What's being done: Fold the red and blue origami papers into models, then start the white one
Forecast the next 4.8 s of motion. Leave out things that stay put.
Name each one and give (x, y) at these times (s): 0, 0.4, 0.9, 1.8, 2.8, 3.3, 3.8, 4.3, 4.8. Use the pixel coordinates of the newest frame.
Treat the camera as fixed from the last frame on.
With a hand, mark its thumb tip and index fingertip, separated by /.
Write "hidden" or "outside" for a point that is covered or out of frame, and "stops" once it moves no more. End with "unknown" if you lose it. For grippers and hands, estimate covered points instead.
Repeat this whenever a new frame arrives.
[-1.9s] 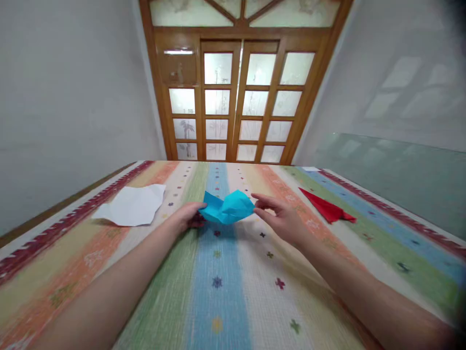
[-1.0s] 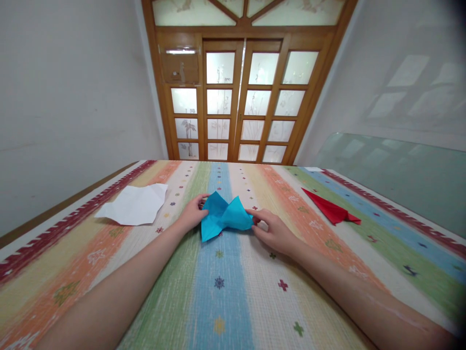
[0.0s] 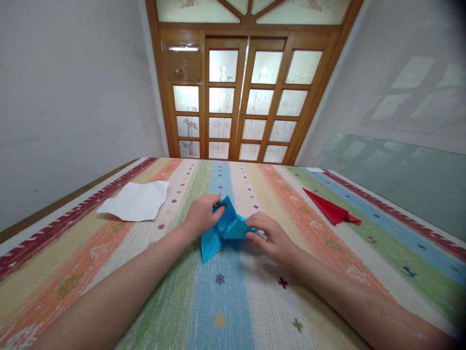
blue origami paper: (226, 226) (227, 230) (229, 219) (231, 210) (269, 216) (268, 206) (250, 206) (238, 237) (243, 246)
left hand: (224, 207)/(220, 211) (227, 206)/(223, 213) (209, 195)/(206, 206) (214, 196)/(218, 195) (230, 213)/(236, 209) (226, 200)/(229, 195) (220, 179)/(219, 179) (214, 210)/(213, 195) (246, 236)/(239, 222)
right hand: (246, 235)/(243, 233) (243, 234)/(243, 238) (243, 244)/(242, 246) (254, 222)/(250, 221) (276, 197)/(274, 200) (285, 189)/(281, 189) (285, 185)/(284, 184) (262, 214)/(262, 199) (246, 232)/(239, 217)

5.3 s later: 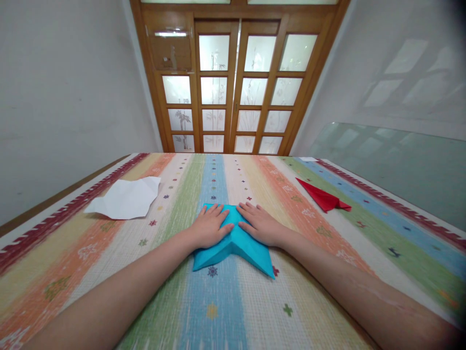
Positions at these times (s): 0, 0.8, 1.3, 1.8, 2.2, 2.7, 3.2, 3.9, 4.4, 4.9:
left hand: (234, 227)/(230, 212) (243, 238)/(244, 223) (252, 271)/(254, 235) (276, 315)/(284, 273) (233, 233)/(232, 214) (233, 234)/(234, 215) (257, 313)/(261, 259) (233, 296)/(238, 258) (230, 274)/(231, 267) (224, 256)/(226, 252)
right hand: (239, 225)/(236, 208) (244, 219)/(241, 205) (247, 215)/(244, 202) unknown

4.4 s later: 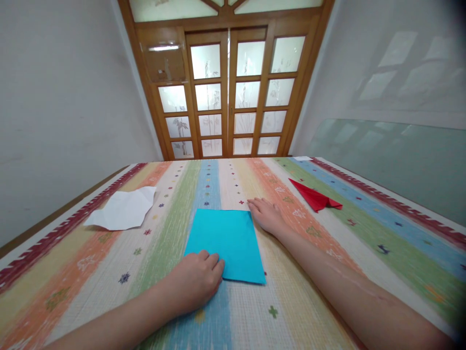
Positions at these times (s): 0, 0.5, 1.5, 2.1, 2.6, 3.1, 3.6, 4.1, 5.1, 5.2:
blue origami paper: (226, 242) (220, 235) (124, 204) (111, 209) stops
red origami paper: (315, 197) (315, 197) (315, 197) (315, 197) (315, 197) (310, 195) (301, 177) (226, 215) (220, 237) (220, 237)
left hand: (219, 277)/(220, 271) (214, 260)/(216, 256) (117, 222)/(125, 217) (144, 228)/(147, 214) (138, 224)/(143, 212) (143, 221)/(145, 209) (168, 232)/(173, 219) (202, 226)/(201, 213) (218, 243)/(218, 234) (215, 240)/(217, 230)
right hand: (251, 204)/(248, 202) (251, 204)/(249, 202) (250, 207)/(248, 205) (249, 209)/(249, 205) (266, 191)/(262, 186) (321, 198)/(326, 190) (308, 177)/(304, 172) (232, 231)/(230, 221) (221, 237)/(226, 207) (224, 232)/(229, 205)

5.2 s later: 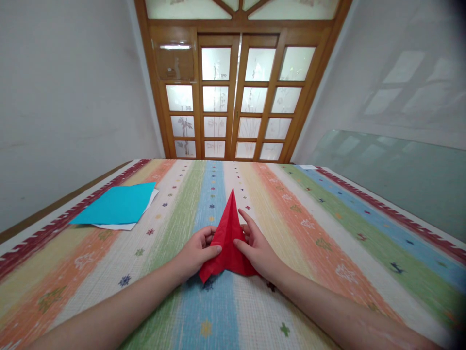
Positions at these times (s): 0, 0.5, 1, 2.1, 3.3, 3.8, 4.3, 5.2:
red origami paper: (229, 243) (232, 239) (230, 243) (222, 251) (227, 269) (232, 273) (222, 265) (219, 251)
left hand: (225, 247)/(225, 235) (215, 245)/(227, 233) (217, 248)/(222, 236) (209, 232)/(208, 223) (211, 232)/(204, 239) (207, 235)/(201, 240) (194, 221)/(190, 225) (197, 222)/(191, 223)
right hand: (233, 238)/(238, 209) (237, 234)/(234, 212) (236, 239)/(229, 226) (233, 236)/(240, 235) (233, 235)/(237, 241) (237, 237)/(238, 242) (249, 226)/(253, 228) (245, 226)/(241, 225)

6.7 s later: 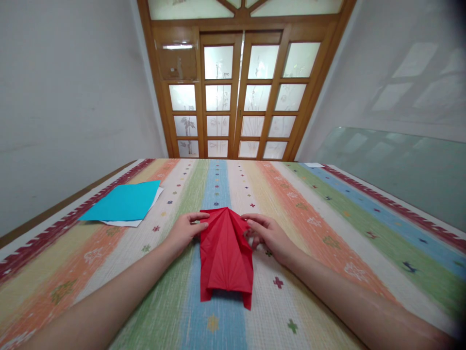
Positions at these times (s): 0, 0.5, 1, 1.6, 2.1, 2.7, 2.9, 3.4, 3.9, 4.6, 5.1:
red origami paper: (226, 254) (226, 252) (232, 256) (228, 258) (227, 265) (228, 258) (225, 254) (224, 251) (228, 251) (213, 231) (129, 187)
left hand: (211, 223)/(211, 217) (212, 225)/(211, 215) (212, 227)/(214, 222) (208, 226)/(211, 222) (205, 227)/(207, 222) (205, 224)/(205, 219) (203, 220)/(203, 214) (203, 221)/(204, 212) (202, 222)/(203, 216) (189, 206)/(182, 194) (96, 195)/(94, 188)
right hand: (247, 221)/(240, 219) (233, 247)/(225, 223) (240, 230)/(234, 217) (245, 227)/(240, 216) (249, 233)/(242, 221) (251, 228)/(244, 216) (250, 229)/(244, 214) (249, 229)/(243, 216) (250, 224)/(245, 221) (261, 208)/(270, 192) (261, 208)/(265, 196)

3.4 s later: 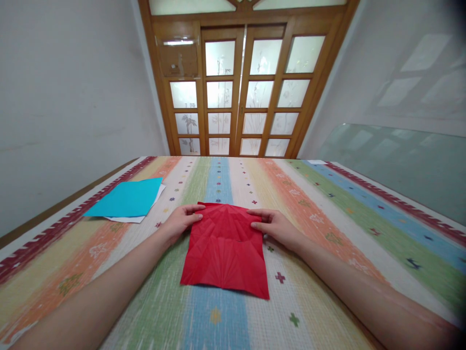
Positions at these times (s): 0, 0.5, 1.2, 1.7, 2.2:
red origami paper: (226, 247) (230, 247) (215, 227) (132, 184) (124, 196)
left hand: (205, 217)/(206, 208) (204, 219)/(205, 213) (191, 203)/(185, 191) (100, 191)/(98, 185) (94, 196)/(85, 189)
right hand: (251, 225)/(245, 213) (252, 220)/(247, 218) (263, 204)/(272, 189) (264, 204)/(267, 192) (263, 205)/(262, 197)

